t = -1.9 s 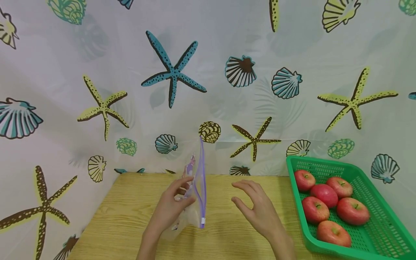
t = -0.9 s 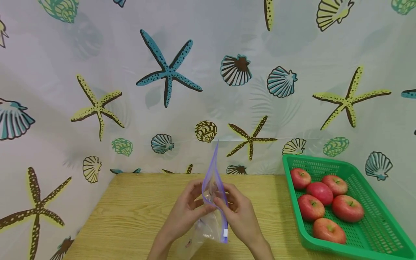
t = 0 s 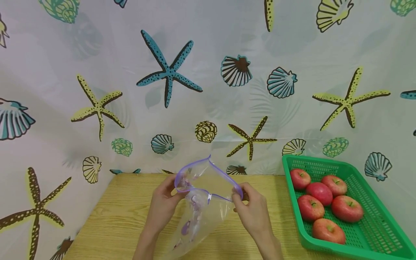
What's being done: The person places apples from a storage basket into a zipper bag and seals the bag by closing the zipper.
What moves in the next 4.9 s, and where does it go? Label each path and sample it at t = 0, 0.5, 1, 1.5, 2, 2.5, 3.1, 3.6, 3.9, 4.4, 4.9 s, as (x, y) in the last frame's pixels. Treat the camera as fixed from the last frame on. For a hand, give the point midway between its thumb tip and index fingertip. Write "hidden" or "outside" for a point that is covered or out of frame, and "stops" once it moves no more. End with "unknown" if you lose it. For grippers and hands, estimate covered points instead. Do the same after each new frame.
clear zipper bag with purple zip: (202, 206) (205, 209) (208, 211) (211, 215) (207, 215) (188, 215) stops
left hand: (191, 181) (194, 186) (198, 191) (189, 190) (188, 187) (183, 186) stops
right hand: (233, 190) (233, 188) (235, 187) (244, 188) (240, 191) (242, 191) (258, 199) (289, 203) (303, 206) (310, 219) (312, 223)

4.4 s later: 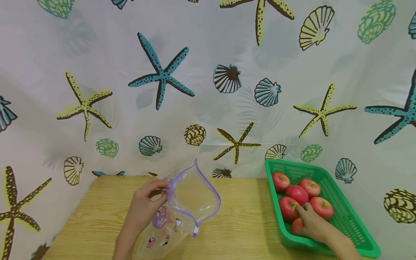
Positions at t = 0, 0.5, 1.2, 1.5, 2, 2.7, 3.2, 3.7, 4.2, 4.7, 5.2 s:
clear zipper bag with purple zip: (176, 216) (175, 216) (175, 216) (175, 216) (176, 217) (176, 217) (178, 219) (182, 224) (183, 226) (179, 220) (179, 217)
orange-red apple: (302, 227) (301, 227) (300, 228) (301, 225) (295, 211) (262, 191) (236, 187) (211, 194) (197, 196) (166, 234) (167, 234)
left hand: (174, 187) (174, 187) (173, 187) (173, 187) (174, 187) (175, 187) (178, 188) (184, 190) (188, 190) (176, 186) (169, 185)
right hand: (289, 218) (291, 221) (291, 221) (293, 221) (286, 209) (255, 190) (232, 189) (209, 194) (194, 200) (200, 196) (216, 200)

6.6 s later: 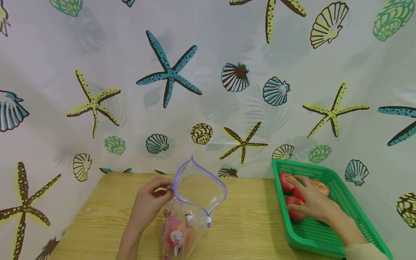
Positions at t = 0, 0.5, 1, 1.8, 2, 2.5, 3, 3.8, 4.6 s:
red apple: (295, 209) (295, 209) (294, 209) (294, 209) (294, 209) (295, 208) (294, 199) (284, 185) (255, 170)
right hand: (282, 189) (284, 203) (286, 207) (285, 207) (286, 207) (288, 206) (286, 198) (276, 183) (252, 173)

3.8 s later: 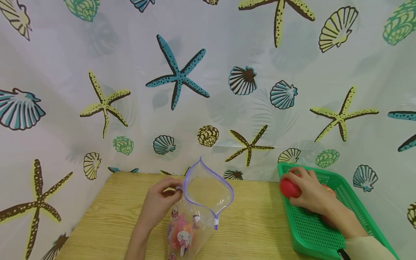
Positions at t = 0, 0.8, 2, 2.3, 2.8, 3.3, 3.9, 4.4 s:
orange-red apple: (182, 233) (182, 233) (182, 233) (182, 234) (181, 234) (179, 238) (175, 248) (176, 248)
red apple: (291, 187) (263, 171) (233, 172) (226, 175) (212, 181) (192, 213) (187, 224) (187, 225)
right hand: (282, 186) (258, 175) (228, 178) (222, 180) (209, 187) (203, 185) (223, 184) (246, 182)

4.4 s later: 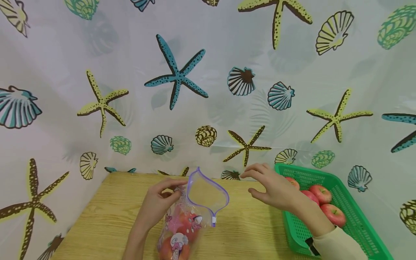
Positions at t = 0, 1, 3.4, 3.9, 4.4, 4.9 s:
large red apple: (333, 216) (333, 216) hidden hidden (331, 212) (309, 198)
right hand: (244, 182) (278, 179) unknown

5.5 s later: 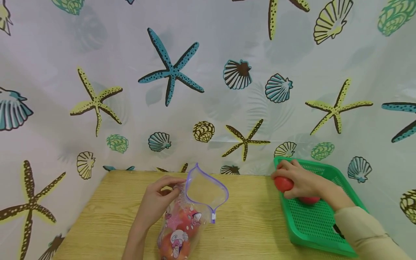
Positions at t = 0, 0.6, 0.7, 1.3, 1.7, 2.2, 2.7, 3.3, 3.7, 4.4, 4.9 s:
red apple: (185, 221) (185, 221) (185, 221) (185, 221) (184, 221) (182, 220) (182, 220) (175, 218) stops
large red apple: (285, 181) (263, 176) (261, 175) (239, 174) (222, 178) (208, 184) (203, 186) (196, 211) (194, 220) (195, 223) (195, 224)
right hand: (275, 183) (256, 180) (254, 179) (233, 180) (217, 184) (204, 188) (199, 188) (206, 181) (222, 177) (256, 167) (272, 168)

